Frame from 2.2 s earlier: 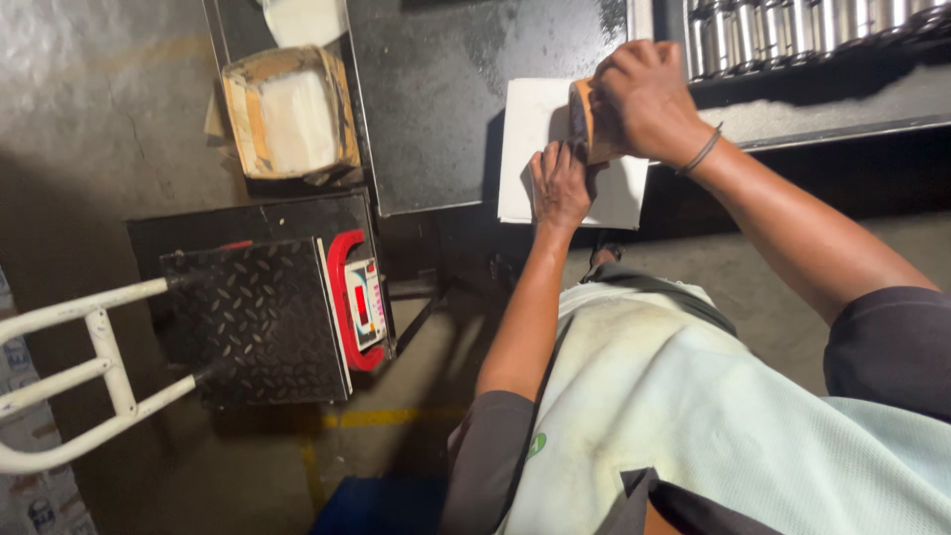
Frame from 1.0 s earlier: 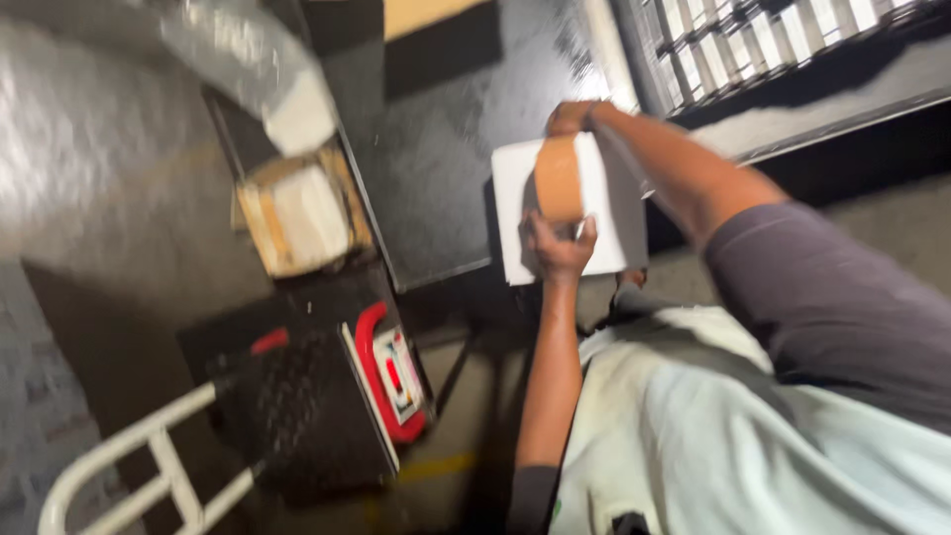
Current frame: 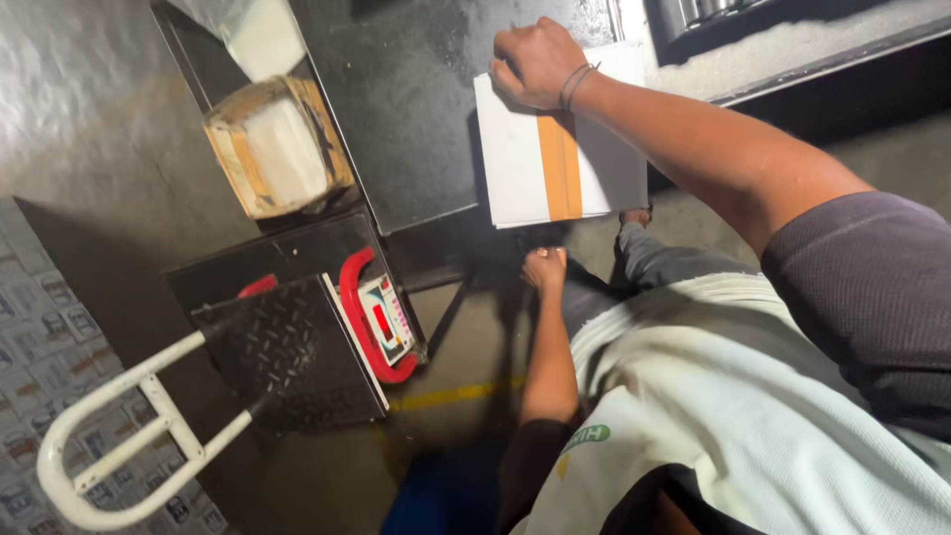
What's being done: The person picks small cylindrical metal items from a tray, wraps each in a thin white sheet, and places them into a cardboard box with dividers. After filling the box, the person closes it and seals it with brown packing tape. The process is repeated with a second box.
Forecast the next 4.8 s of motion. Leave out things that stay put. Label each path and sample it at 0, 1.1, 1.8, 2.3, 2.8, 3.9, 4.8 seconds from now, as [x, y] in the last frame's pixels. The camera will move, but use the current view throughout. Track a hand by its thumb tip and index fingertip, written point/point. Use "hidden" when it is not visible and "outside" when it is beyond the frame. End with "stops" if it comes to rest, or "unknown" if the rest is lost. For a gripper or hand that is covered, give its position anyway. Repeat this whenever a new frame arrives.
white cardboard box: [562, 141] [603, 120] [333, 313] [315, 333] [327, 317] outside outside
left hand: [552, 234]/[545, 242] [571, 225]/[566, 227] [371, 382]/[378, 376] [308, 422]/[323, 403] [354, 409]/[333, 392] outside outside
right hand: [488, 66]/[500, 55] outside/[586, 13] [245, 249]/[272, 253] [248, 259]/[264, 257] [245, 269]/[265, 278] outside outside

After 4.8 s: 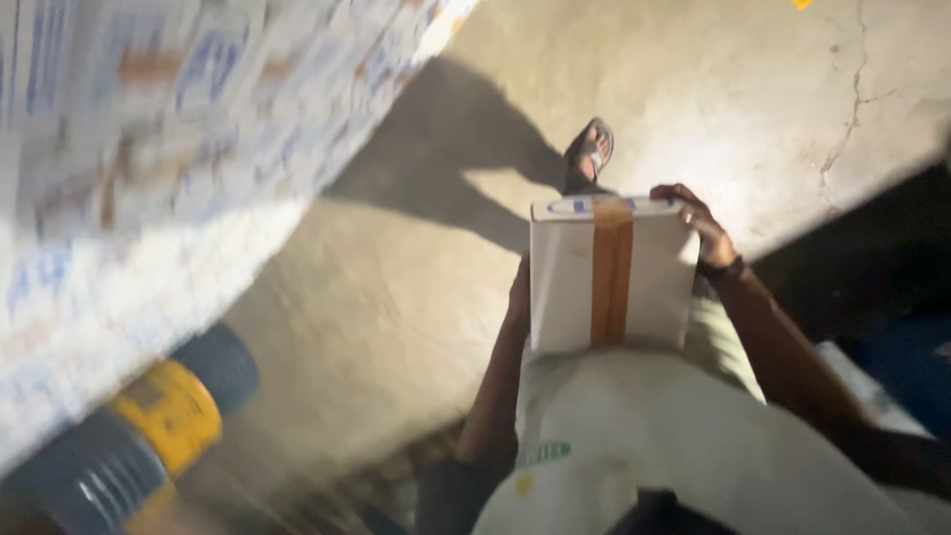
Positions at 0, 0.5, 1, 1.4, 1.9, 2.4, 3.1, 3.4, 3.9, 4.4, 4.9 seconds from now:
white cardboard box: [612, 275] [581, 92] [561, 41] [549, 9] [549, 9] hidden hidden hidden hidden hidden hidden
left hand: [542, 256]/[544, 242] [545, 52]/[552, 70] [496, 79]/[498, 88] [513, 138]/[513, 135] [745, 138]/[728, 141] [944, 153]/[923, 142] outside outside outside outside outside
right hand: [681, 211]/[648, 191] [660, 48]/[641, 41] unknown

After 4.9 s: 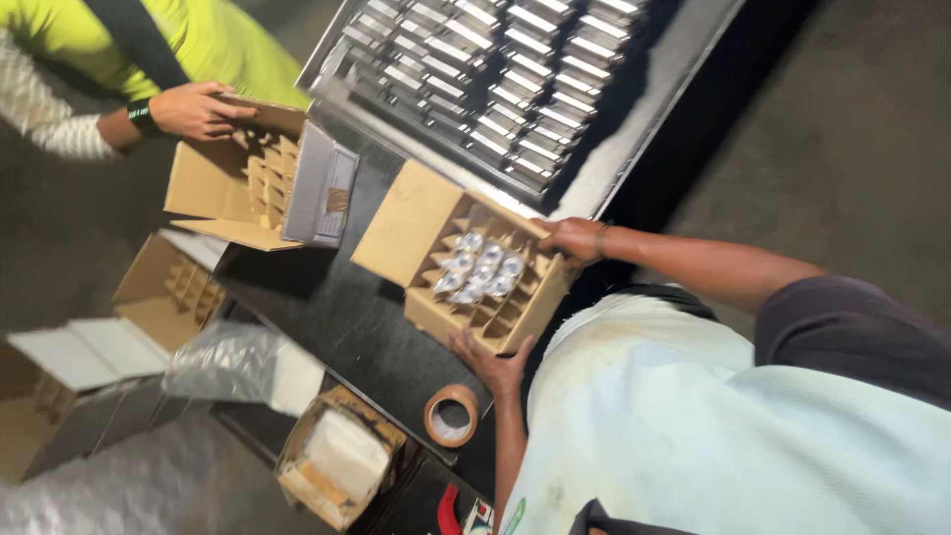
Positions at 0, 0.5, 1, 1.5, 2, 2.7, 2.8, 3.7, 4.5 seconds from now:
open cardboard box with dividers: [481, 273] [493, 252] [482, 254] [481, 252] [482, 232] [503, 212] [506, 214] [512, 213] [502, 223]
left hand: [533, 333]/[459, 316] [541, 312]/[468, 294] [512, 300]/[463, 296] [516, 285]/[464, 288] [501, 293]/[446, 280] [346, 437]/[316, 454] [351, 426]/[314, 440] [347, 423]/[339, 431] [349, 410]/[324, 425]
right hand: [565, 276]/[539, 257] [576, 251]/[549, 233] [572, 256]/[550, 235] [570, 245]/[547, 223] [569, 238]/[543, 219] [568, 235]/[549, 213] [567, 236]/[547, 214] [569, 236]/[557, 214] [571, 239]/[545, 213]

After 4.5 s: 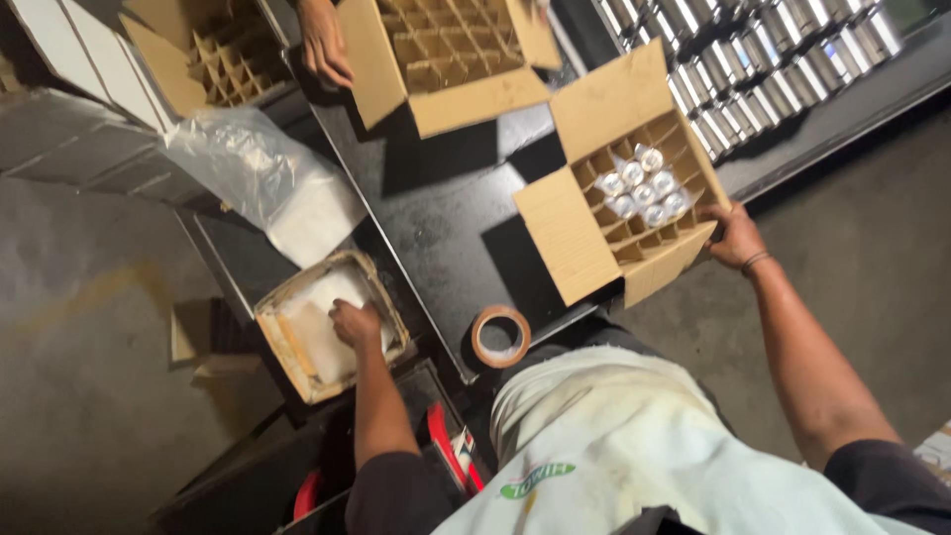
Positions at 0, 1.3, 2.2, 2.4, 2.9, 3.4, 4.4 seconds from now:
stack of thin white plastic sleeves: [330, 320] [346, 318] [628, 244] [675, 259] [726, 265] [685, 267] [707, 250]
left hand: [368, 296]/[332, 299] [352, 308]/[346, 313] [607, 244]/[603, 235] [631, 248]/[605, 232] [698, 295]/[680, 243] [635, 273]/[617, 240] [664, 278]/[649, 245]
right hand: [699, 241]/[691, 205] [695, 240]/[688, 204] [679, 257]/[657, 223] [699, 243]/[685, 228] [741, 238]/[701, 211] [723, 255]/[698, 232] [738, 233]/[708, 208]

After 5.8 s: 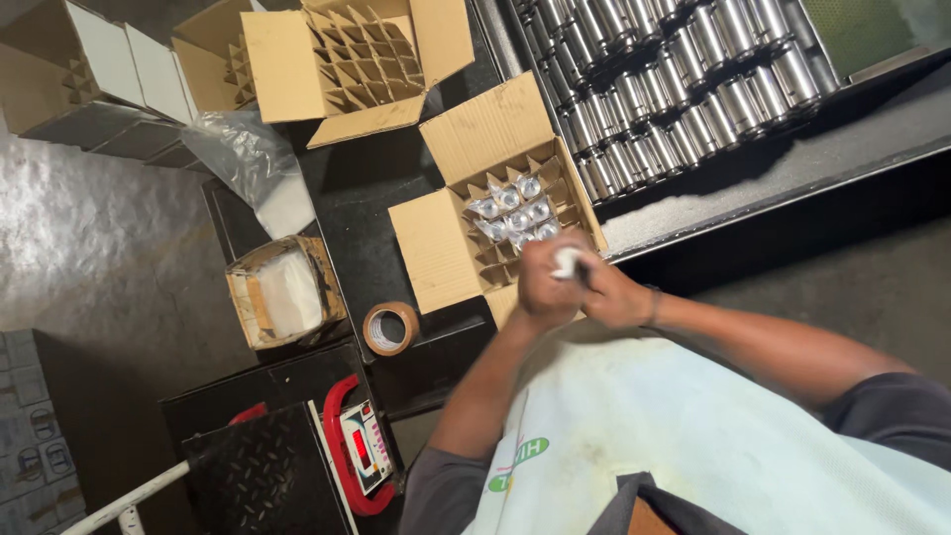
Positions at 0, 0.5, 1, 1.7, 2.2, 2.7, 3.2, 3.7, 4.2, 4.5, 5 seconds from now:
stack of thin white plastic sleeves: [566, 265] [600, 269] [553, 225] [543, 209] [497, 243] [522, 242] [490, 311] [532, 288] [545, 266] [537, 251] [536, 253]
shiny metal cylinder: hidden hidden hidden hidden [642, 120] [578, 233] [556, 267] hidden hidden hidden hidden
thin clear plastic sleeve: hidden hidden hidden [603, 237] [533, 232] [550, 231] [531, 257] hidden hidden hidden hidden
thin clear plastic sleeve: hidden hidden hidden hidden hidden hidden hidden hidden [580, 276] [580, 233] [567, 246]
left hand: [578, 255]/[581, 273] [632, 268]/[639, 254] [551, 216]/[554, 200] [564, 225]/[560, 226] [514, 239]/[504, 236] [546, 238]/[543, 232] [502, 278]/[489, 269] [509, 265]/[519, 248] [576, 262]/[573, 254] [551, 261]/[535, 242] [552, 255]/[542, 244]
right hand: [565, 293]/[546, 275] [582, 278]/[564, 259] [558, 241]/[565, 253] [607, 225]/[614, 216] [606, 132]/[642, 104] [600, 231]/[595, 232] [553, 284]/[549, 251] [543, 267]/[545, 255] [590, 263]/[574, 225] [651, 208]/[672, 161] [727, 127]/[769, 116]

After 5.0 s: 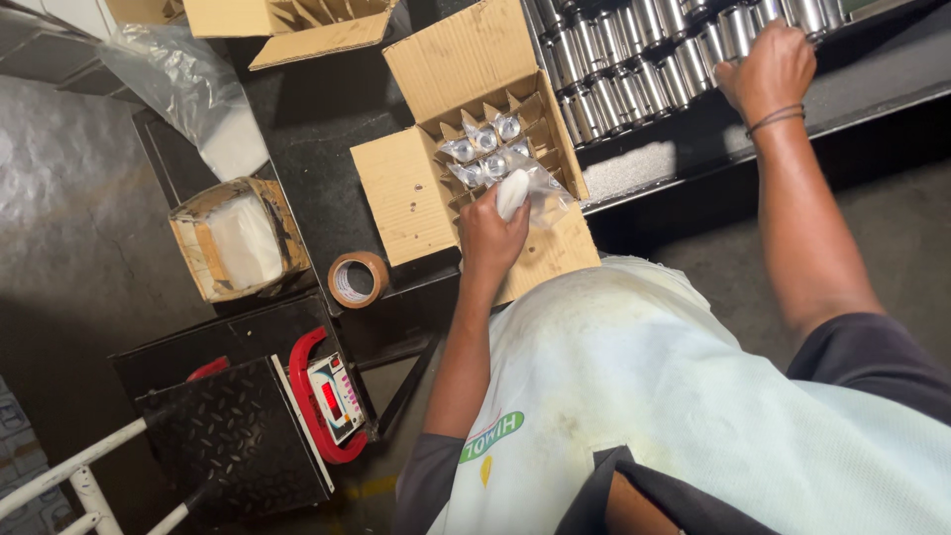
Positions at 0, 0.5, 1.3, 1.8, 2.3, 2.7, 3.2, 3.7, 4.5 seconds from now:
stack of thin white plastic sleeves: [511, 195] [525, 227] [431, 287] [432, 282] [511, 224] [509, 204] [495, 196] [540, 199] [460, 286]
shiny metal cylinder: [771, 30] [565, 171] [471, 212] [470, 217] [470, 222] stops
shiny metal cylinder: [829, 12] [829, 12] [829, 12] [829, 12] [829, 12] [829, 12] outside [548, 174] [445, 197]
thin clear plastic sleeve: [544, 189] [519, 167] [459, 233] [462, 230] [466, 228] stops
thin clear plastic sleeve: hidden hidden hidden hidden hidden [549, 226] [540, 179] [507, 173] [454, 200]
left hand: [527, 198]/[517, 185] [524, 221]/[535, 195] [412, 250]/[419, 262] [422, 254]/[425, 241] [486, 189]/[490, 172] [545, 195]/[526, 190] [519, 190]/[507, 192] [544, 192]/[545, 183] [446, 251]/[447, 249]
right hand: [716, 62]/[761, 50] [580, 182]/[572, 200] [471, 249]/[460, 232] [448, 240]/[447, 226] [522, 172]/[525, 171] [551, 202]/[538, 170] [762, 21]/[807, 3] [561, 192]/[550, 163] [456, 201]/[450, 177]

